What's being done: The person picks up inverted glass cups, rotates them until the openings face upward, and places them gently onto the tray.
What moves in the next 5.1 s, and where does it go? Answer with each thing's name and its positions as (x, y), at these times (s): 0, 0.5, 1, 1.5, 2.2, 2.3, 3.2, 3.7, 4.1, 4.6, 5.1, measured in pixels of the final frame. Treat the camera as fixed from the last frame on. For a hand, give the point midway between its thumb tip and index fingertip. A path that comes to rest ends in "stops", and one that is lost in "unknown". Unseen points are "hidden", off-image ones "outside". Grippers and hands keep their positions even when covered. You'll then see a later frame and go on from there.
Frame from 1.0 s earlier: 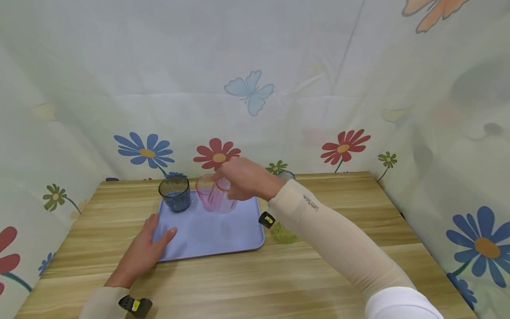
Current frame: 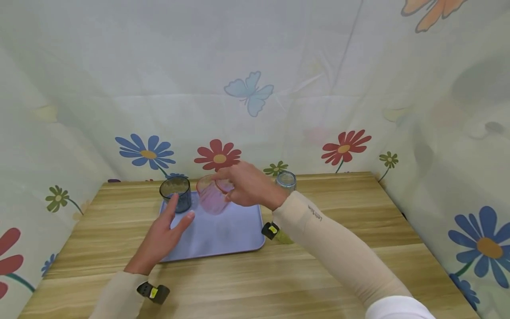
small pink glass cup: (215, 198) (212, 197) (211, 196) (207, 196) (208, 195) (209, 195) (208, 193) (215, 183) (219, 182) (224, 177) (226, 175)
left hand: (182, 201) (191, 196) (194, 191) (191, 188) (193, 188) (194, 188) (205, 184) (199, 180) (201, 175) (210, 167) (213, 166)
right hand: (214, 188) (212, 189) (210, 190) (209, 189) (212, 191) (213, 191) (200, 191) (208, 177) (214, 170) (224, 166) (228, 163)

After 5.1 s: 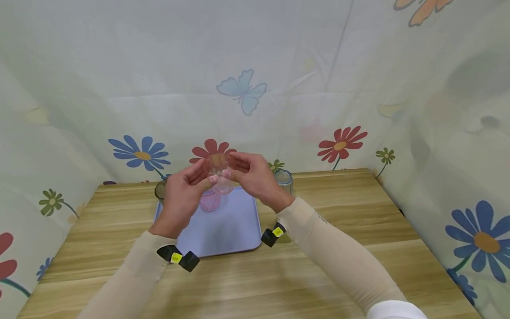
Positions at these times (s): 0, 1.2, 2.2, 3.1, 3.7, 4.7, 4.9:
small pink glass cup: (220, 175) (227, 167) (232, 162) (234, 162) (235, 165) (238, 170) (238, 172)
left hand: (206, 166) (215, 160) (221, 156) (223, 157) (225, 160) (226, 165) (226, 166)
right hand: (221, 163) (227, 158) (233, 153) (235, 155) (236, 159) (238, 163) (238, 164)

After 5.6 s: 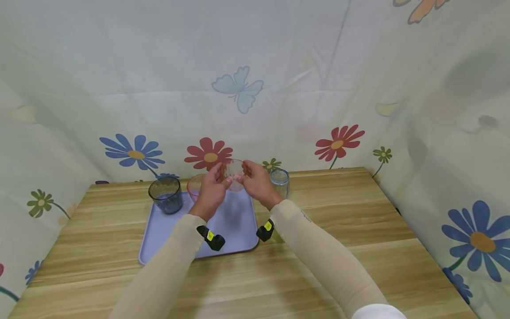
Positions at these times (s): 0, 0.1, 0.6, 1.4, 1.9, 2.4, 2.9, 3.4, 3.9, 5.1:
small pink glass cup: (233, 175) (234, 175) (234, 178) (234, 181) (235, 183) (235, 186) stops
right hand: (235, 167) (235, 168) (235, 169) (235, 172) (235, 175) (236, 178) (238, 181) stops

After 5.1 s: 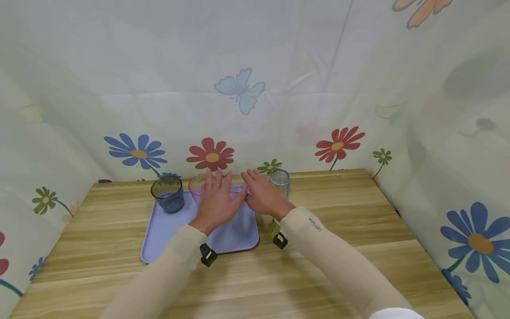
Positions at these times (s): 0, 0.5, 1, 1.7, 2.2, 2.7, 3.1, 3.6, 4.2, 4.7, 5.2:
left hand: (234, 181) (225, 186) (210, 193) (196, 200) (181, 209) (161, 221) (152, 227) (148, 230) stops
right hand: (239, 182) (241, 187) (250, 194) (261, 203) (264, 205) (266, 210) (270, 216) (271, 217) (271, 215) (270, 215) (272, 211)

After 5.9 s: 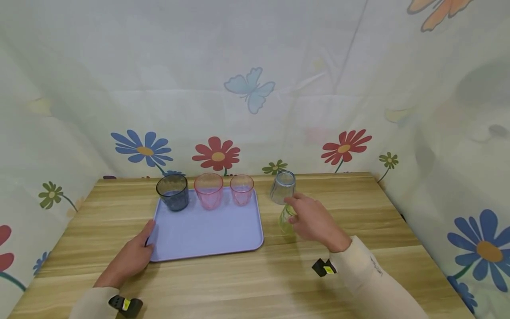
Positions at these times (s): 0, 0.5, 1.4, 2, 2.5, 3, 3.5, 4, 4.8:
green glass cup: (289, 219) (292, 216) (286, 213) (278, 209) (273, 207) (268, 207) (263, 206) (258, 206) (254, 207)
right hand: (280, 209) (284, 206) (277, 204) (270, 201) (263, 199) (257, 198) (252, 198) (246, 198) (243, 199)

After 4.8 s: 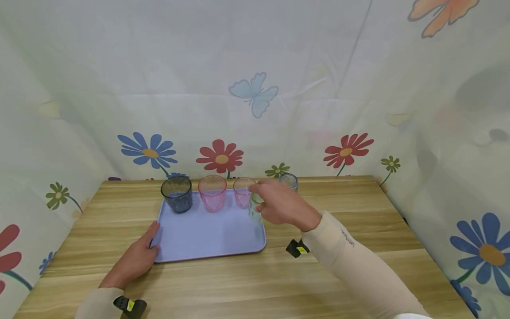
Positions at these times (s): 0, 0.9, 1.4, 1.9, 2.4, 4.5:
green glass cup: (257, 208) (254, 210) (250, 210) (246, 210) (243, 211) (232, 214)
right hand: (247, 200) (243, 202) (239, 201) (236, 202) (233, 202) (222, 204)

